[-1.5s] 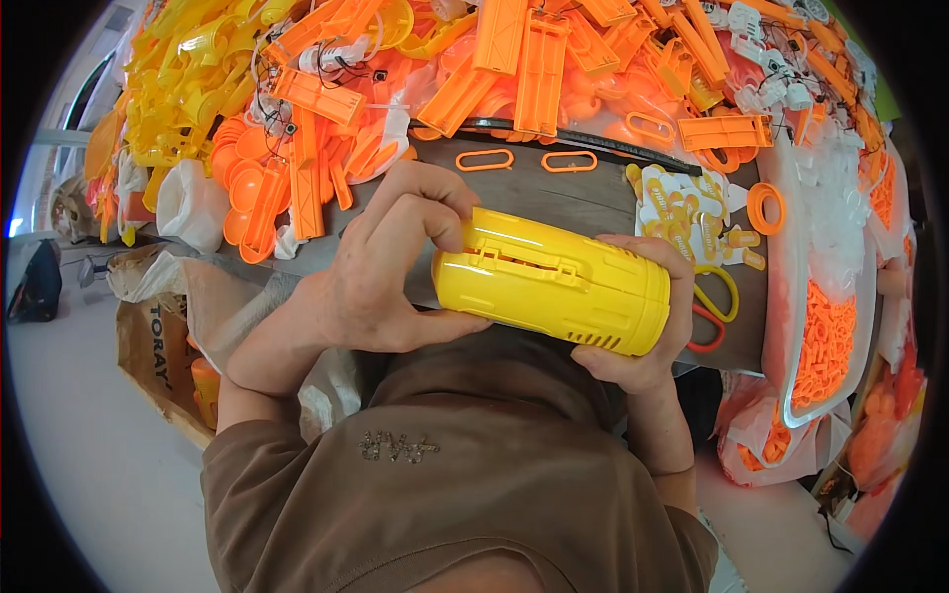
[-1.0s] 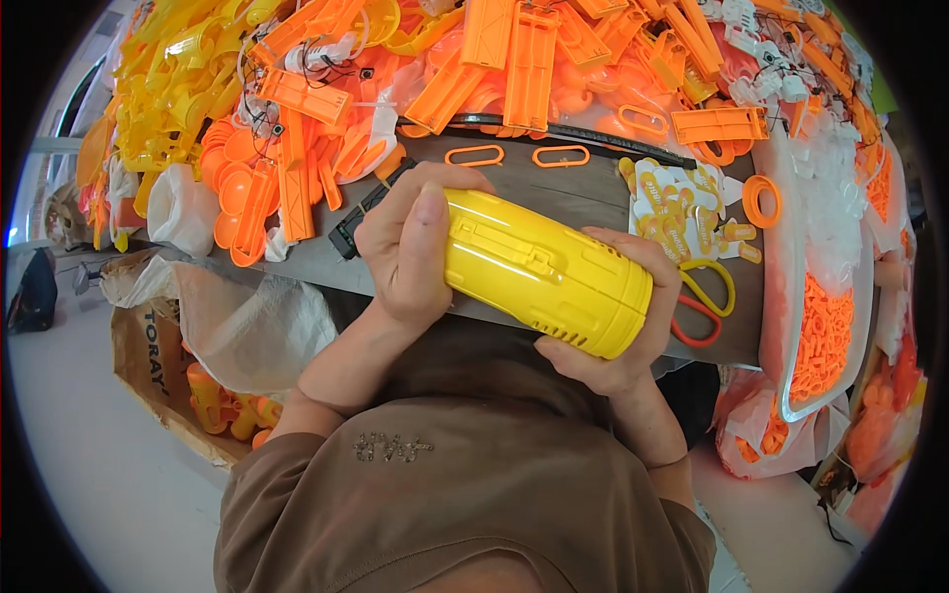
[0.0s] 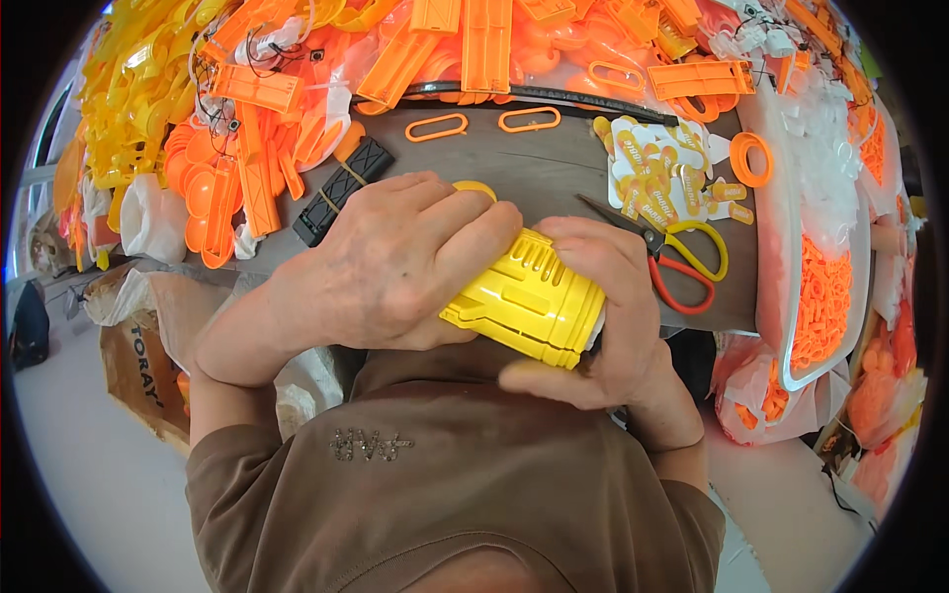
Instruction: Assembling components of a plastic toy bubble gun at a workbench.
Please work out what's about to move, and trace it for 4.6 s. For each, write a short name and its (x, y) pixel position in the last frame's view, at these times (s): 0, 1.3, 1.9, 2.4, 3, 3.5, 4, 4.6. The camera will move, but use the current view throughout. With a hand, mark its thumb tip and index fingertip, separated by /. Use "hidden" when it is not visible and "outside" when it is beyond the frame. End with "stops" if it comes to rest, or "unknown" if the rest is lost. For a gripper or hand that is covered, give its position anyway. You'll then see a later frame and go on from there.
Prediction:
yellow toy bubble gun: (512, 294) (518, 282) (506, 412) (504, 416) (507, 413) (501, 355) (501, 366) (463, 303)
left hand: (465, 307)/(508, 218) (468, 277)/(505, 218) (463, 408)/(498, 348) (463, 411)/(485, 362) (472, 413)/(509, 357) (479, 392)/(517, 279) (486, 395)/(504, 304) (472, 344)/(499, 242)
right hand: (507, 352)/(560, 246) (538, 334)/(556, 236) (582, 450)/(536, 380) (559, 422)/(522, 372) (575, 457)/(528, 381) (529, 437)/(581, 340) (492, 396)/(513, 327) (477, 296)/(503, 232)

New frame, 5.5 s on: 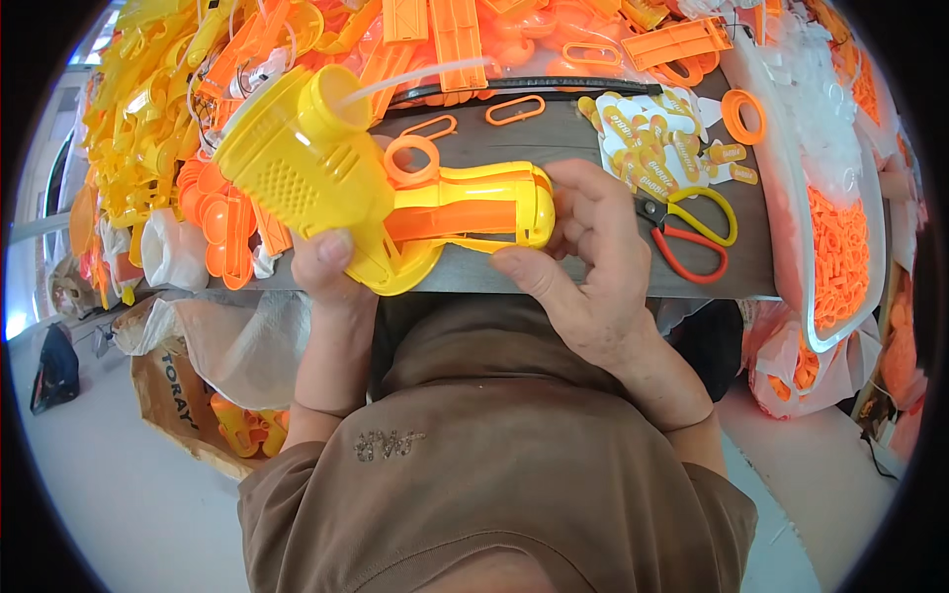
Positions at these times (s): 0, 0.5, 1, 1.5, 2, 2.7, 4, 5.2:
yellow toy bubble gun: (363, 196) (369, 208) (367, 120) (357, 98) (312, 214) (344, 234) (497, 319) (464, 338)
left hand: (339, 238)/(352, 121) (367, 270)/(350, 157) (278, 119)/(334, 70) (260, 111)/(323, 52) (248, 262)/(275, 109) (327, 375)/(367, 151) (490, 350)/(510, 235) (461, 358)/(470, 262)
right hand: (497, 267)/(542, 175) (536, 237)/(570, 188) (554, 161)/(518, 93) (556, 148)/(515, 83) (452, 306)/(461, 168) (571, 356)/(525, 184) (514, 323)/(544, 273) (414, 152)/(380, 127)

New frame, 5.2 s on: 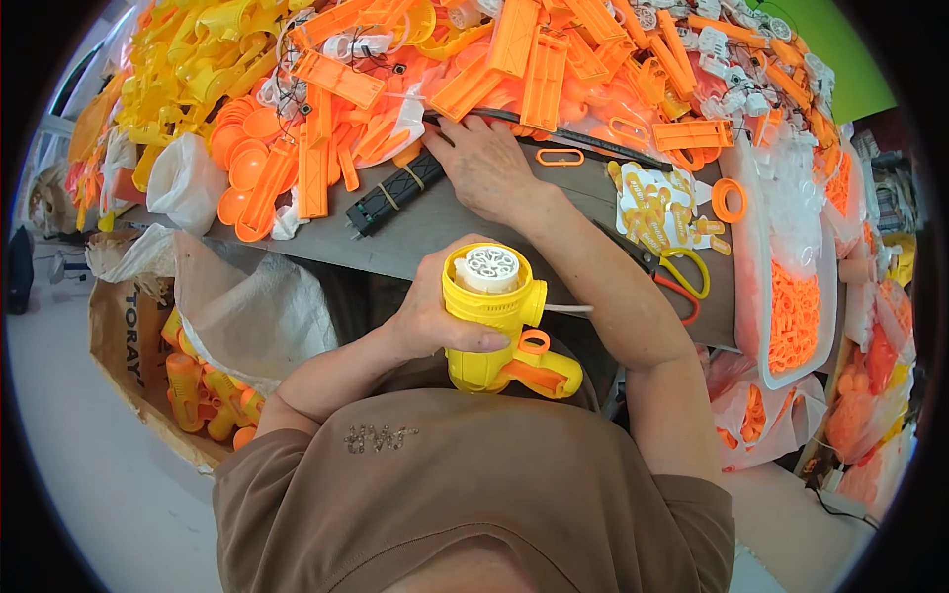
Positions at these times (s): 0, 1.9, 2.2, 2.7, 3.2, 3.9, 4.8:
yellow toy bubble gun: (497, 326) (512, 210) (512, 210) (503, 215) (499, 218) (516, 226) (501, 230)
left hand: (496, 340)/(509, 265) (486, 161)/(508, 152) (487, 161)/(508, 152) (473, 172)/(499, 156) (478, 180)/(499, 157) (494, 186)/(511, 164) (477, 196)/(503, 168)
right hand: (461, 168)/(438, 136) (799, 123)/(798, 143) (801, 129)/(804, 146) (751, 132)/(761, 104) (760, 124)/(758, 106) (740, 100)/(744, 90) (762, 130)/(764, 115)

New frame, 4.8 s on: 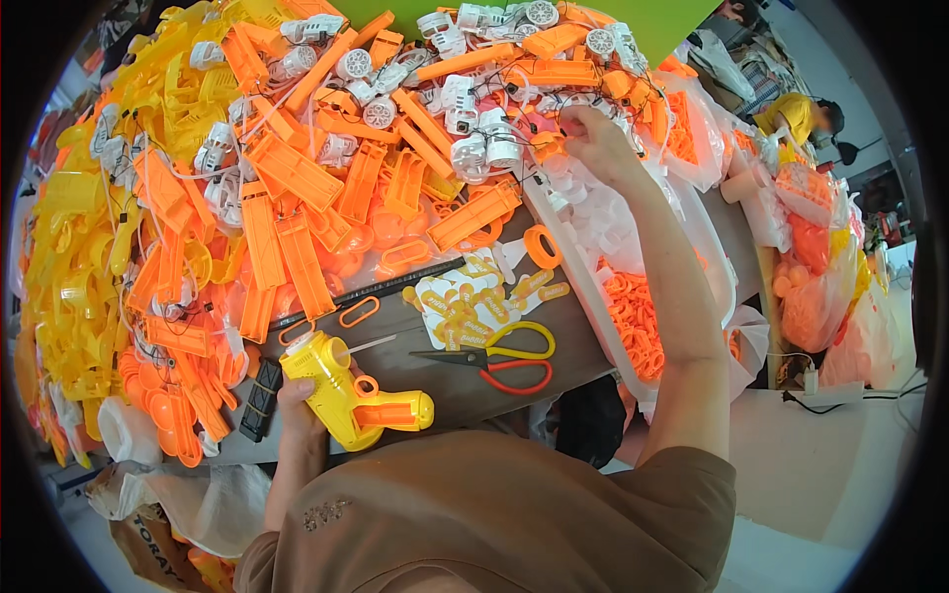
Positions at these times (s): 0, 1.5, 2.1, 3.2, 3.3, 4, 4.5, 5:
yellow toy bubble gun: (344, 396) (324, 395) (333, 396) stops
left hand: (310, 386)/(325, 337) (270, 375)/(313, 333) (286, 382)/(320, 338) (293, 383)/(325, 341) stops
right hand: (563, 137)/(563, 116) (413, 331)/(391, 317) (527, 108)/(537, 109) (528, 106)/(537, 111) (522, 111)/(528, 114) (513, 114)/(513, 112) (512, 122)/(510, 126) (506, 117)/(512, 112)

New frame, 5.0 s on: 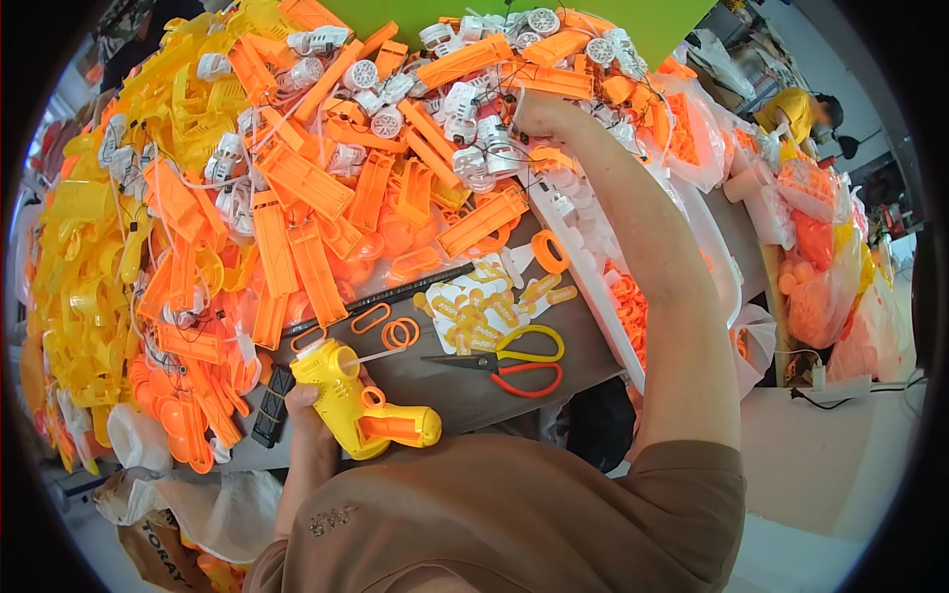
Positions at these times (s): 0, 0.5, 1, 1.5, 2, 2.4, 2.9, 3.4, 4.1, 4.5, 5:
yellow toy bubble gun: (350, 403) (344, 402) (343, 398) (347, 399) (354, 399) (354, 400) (345, 400) (328, 408) (340, 404) (345, 412) (323, 425)
orange oval plastic loop: (371, 319) (371, 319) (371, 319) (371, 319) (371, 319) (371, 319) (371, 319) (371, 319) (415, 362) (415, 359) (435, 333)
bunch of small orange rings: hidden hidden hidden hidden (536, 100) (549, 103) (503, 174) (375, 339) (360, 364) stops
left hand: (315, 388)/(345, 345) (306, 386)/(340, 350) (308, 381)/(337, 344) (308, 382)/(340, 346) (318, 389)/(342, 345) (318, 389)/(338, 339) (298, 383)/(330, 341) (268, 390)/(319, 343) (280, 381)/(328, 341) (307, 404)/(326, 346) (286, 421)/(303, 369)
right hand: (515, 125)/(521, 121) (491, 127)/(499, 125) (500, 118)/(505, 116) (522, 116)/(529, 105) (539, 109)/(546, 97) (565, 93)/(560, 83) (516, 151)/(500, 141) (404, 325)/(376, 298) (440, 369)/(431, 360) (438, 363)/(433, 358) (455, 331)/(452, 325)

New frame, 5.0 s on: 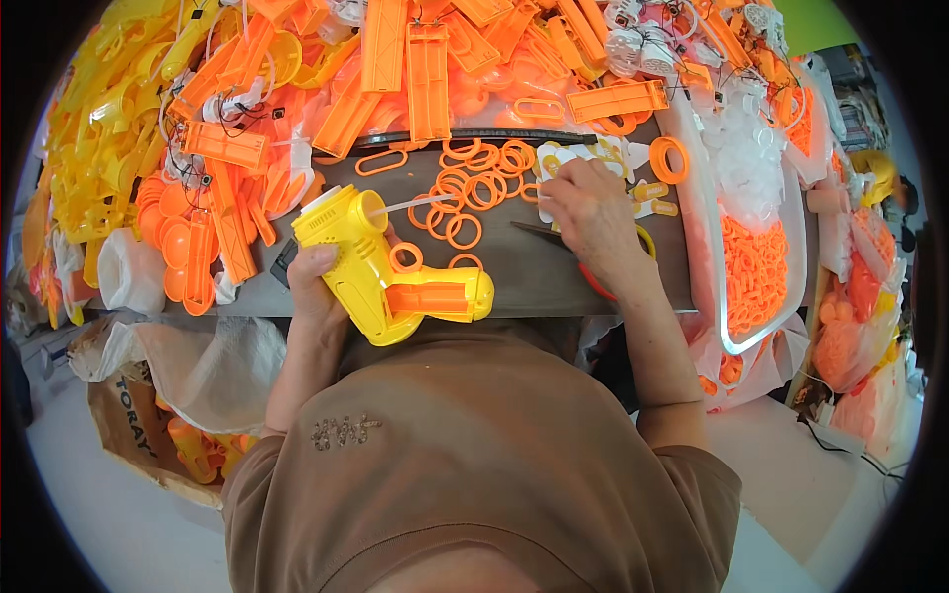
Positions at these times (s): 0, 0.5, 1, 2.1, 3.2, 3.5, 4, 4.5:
yellow toy bubble gun: (371, 270) (395, 255) (417, 256) (426, 301) (459, 284) (479, 283) (466, 267) (464, 288)
large orange nozzle ring: (669, 160) (669, 160) (669, 160) (669, 160) (660, 165) (569, 161) (489, 205) (486, 227)
small orange collar ring: hidden hidden hidden (484, 282) (508, 260) (536, 265) (527, 266) (529, 283)
left hand: (325, 254)/(362, 198) (358, 233)/(380, 173) (394, 237)/(413, 175) (445, 342)/(432, 236) (467, 309)/(481, 224) (493, 307)/(498, 206) (502, 295)/(486, 156) (503, 308)/(491, 182)
right hand: (553, 202)/(553, 194) (544, 173)/(547, 164) (511, 221)/(488, 148) (479, 320)/(491, 286) (679, 136)/(675, 114) (601, 163)/(596, 147) (510, 236)/(486, 185) (504, 254)/(453, 195)

